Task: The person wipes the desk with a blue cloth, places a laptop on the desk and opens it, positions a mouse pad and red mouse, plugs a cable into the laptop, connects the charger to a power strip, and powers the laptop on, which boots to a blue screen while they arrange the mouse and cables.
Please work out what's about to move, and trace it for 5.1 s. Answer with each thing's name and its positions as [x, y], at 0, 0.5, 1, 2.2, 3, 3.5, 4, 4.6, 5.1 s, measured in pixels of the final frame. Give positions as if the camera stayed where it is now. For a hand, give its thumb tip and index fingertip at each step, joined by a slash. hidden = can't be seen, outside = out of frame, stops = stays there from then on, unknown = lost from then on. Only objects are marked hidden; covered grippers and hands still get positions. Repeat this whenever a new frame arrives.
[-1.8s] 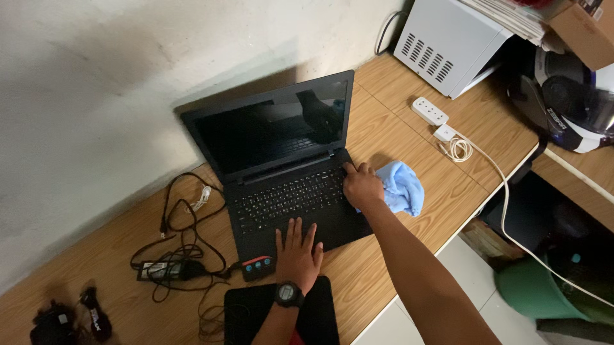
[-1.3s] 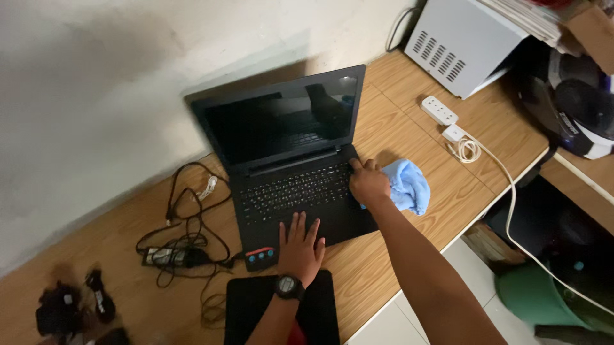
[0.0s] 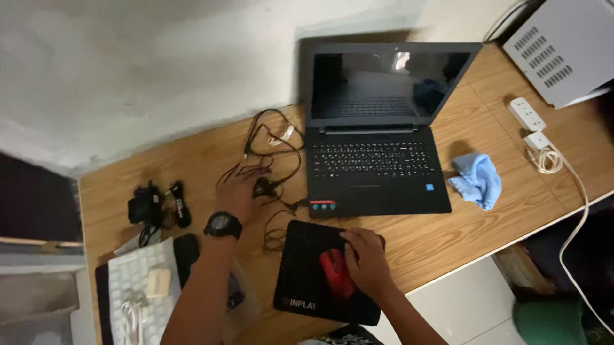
black plug-in charger with thin cable: [146, 207] [146, 207] [150, 189] [423, 290] [430, 311] [434, 311] [466, 338] [497, 342] [557, 337]
left hand: [266, 199]/[263, 176] [234, 196]/[228, 179] [167, 191]/[136, 184] [412, 317]/[408, 286] [426, 315]/[426, 296] [443, 339]/[437, 296] outside/[462, 319] [481, 325]/outside outside/[554, 325]
right hand: [348, 247]/[345, 235] [304, 250]/[298, 239] [307, 263]/[301, 252] [428, 300]/[413, 287] [452, 320]/[433, 302] [449, 323]/[437, 300] outside/[477, 325] outside/[531, 338] outside

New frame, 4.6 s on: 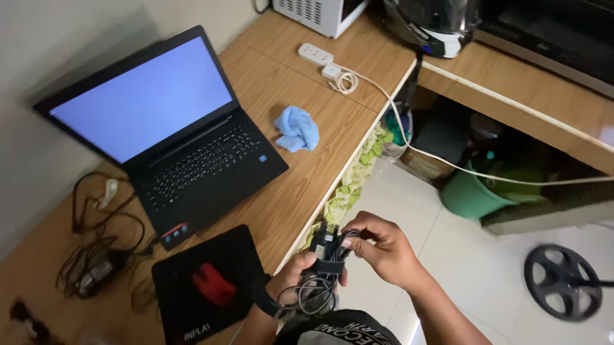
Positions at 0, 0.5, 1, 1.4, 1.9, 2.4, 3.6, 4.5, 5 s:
black plug-in charger with thin cable: [326, 255] [352, 223] [492, 226] outside outside outside outside outside outside
left hand: [308, 250]/[341, 253] [345, 232]/[354, 214] [501, 246]/[484, 217] outside outside outside outside outside outside
right hand: [345, 243]/[344, 235] [364, 247]/[383, 218] [510, 263]/[533, 241] outside outside outside outside outside outside

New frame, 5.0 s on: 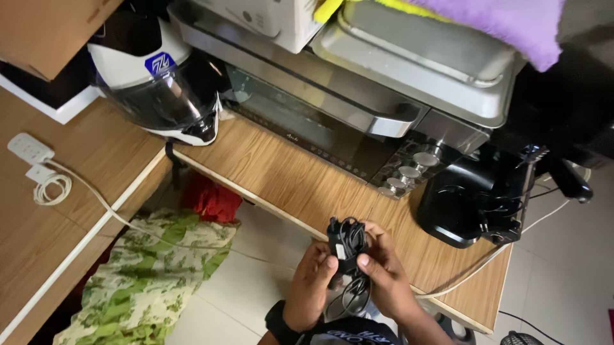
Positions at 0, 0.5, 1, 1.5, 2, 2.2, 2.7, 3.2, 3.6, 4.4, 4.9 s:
black plug-in charger with thin cable: [347, 244] [386, 295] outside outside outside outside outside outside outside outside outside
left hand: [333, 256]/[338, 254] [369, 316]/[369, 293] outside outside outside outside outside outside outside outside outside
right hand: [360, 257]/[361, 224] [404, 314]/[389, 265] outside outside outside outside outside outside outside outside outside

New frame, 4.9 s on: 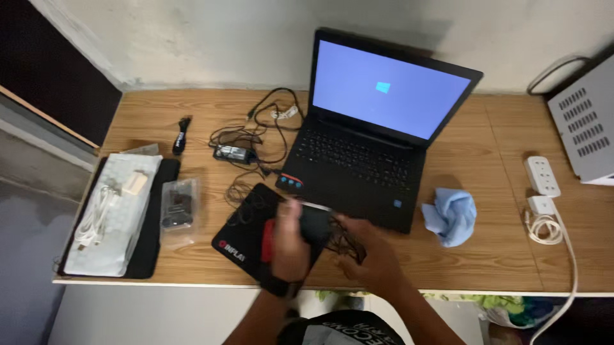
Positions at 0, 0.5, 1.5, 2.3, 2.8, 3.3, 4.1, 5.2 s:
black plug-in charger with thin cable: [315, 223] [237, 199] [379, 279] [351, 230] [250, 166] [370, 237] [419, 257] [408, 242]
left hand: [294, 211]/[294, 195] [217, 184]/[236, 184] [395, 269]/[399, 252] [347, 186]/[353, 191] [201, 139]/[214, 138] [370, 202]/[379, 199] [440, 230]/[430, 233] [387, 209]/[404, 221]
right hand: [342, 252]/[350, 220] [381, 227]/[376, 217] [402, 225]/[400, 211] [431, 259]/[429, 247] [583, 295]/[577, 289] [479, 251]/[474, 234] [459, 242]/[457, 220] [455, 235]/[449, 220]

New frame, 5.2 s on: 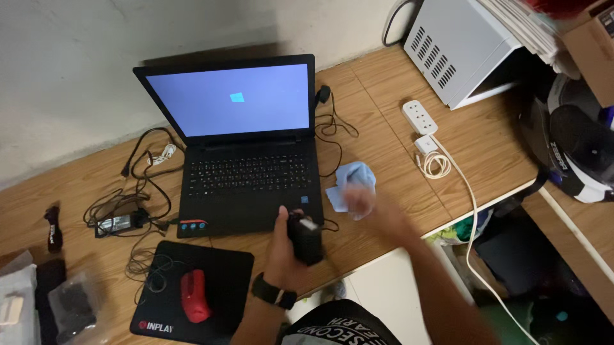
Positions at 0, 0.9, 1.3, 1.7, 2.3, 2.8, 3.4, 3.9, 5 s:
black plug-in charger with thin cable: [305, 237] [430, 247] [461, 184] [439, 180] [428, 178] [439, 180] [424, 175] [399, 190] [347, 195]
left hand: [282, 211]/[303, 214] [281, 178]/[289, 181] [316, 201]/[325, 209] [371, 230]/[378, 238] [364, 160]/[365, 157] [358, 143]/[359, 137] [333, 205]/[339, 196] [269, 212]/[290, 208] [223, 232]/[228, 225]
right hand: [353, 204]/[344, 192] [421, 233]/[415, 216] [451, 192]/[458, 175] [432, 185]/[421, 180] [424, 194]/[420, 183] [423, 234]/[418, 225] [362, 163]/[341, 162] [293, 227]/[280, 216] [353, 194]/[353, 183]

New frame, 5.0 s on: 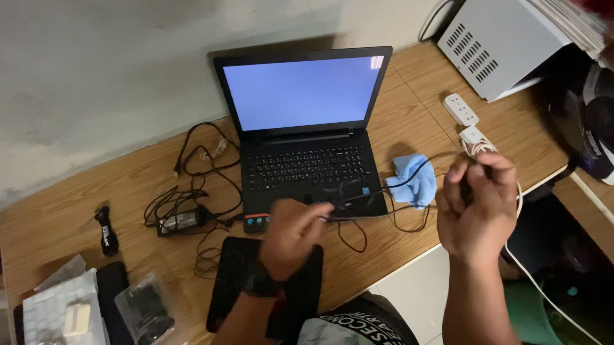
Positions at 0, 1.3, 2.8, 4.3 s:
black plug-in charger with thin cable: [466, 172] [503, 177] [469, 169] [441, 168]
left hand: [322, 217]/[328, 209] [351, 212]/[362, 191] [249, 184]/[252, 185] [240, 182]/[255, 185]
right hand: [476, 171]/[483, 159] [383, 176]/[375, 175] [316, 228]/[310, 226] [359, 202]/[338, 193]

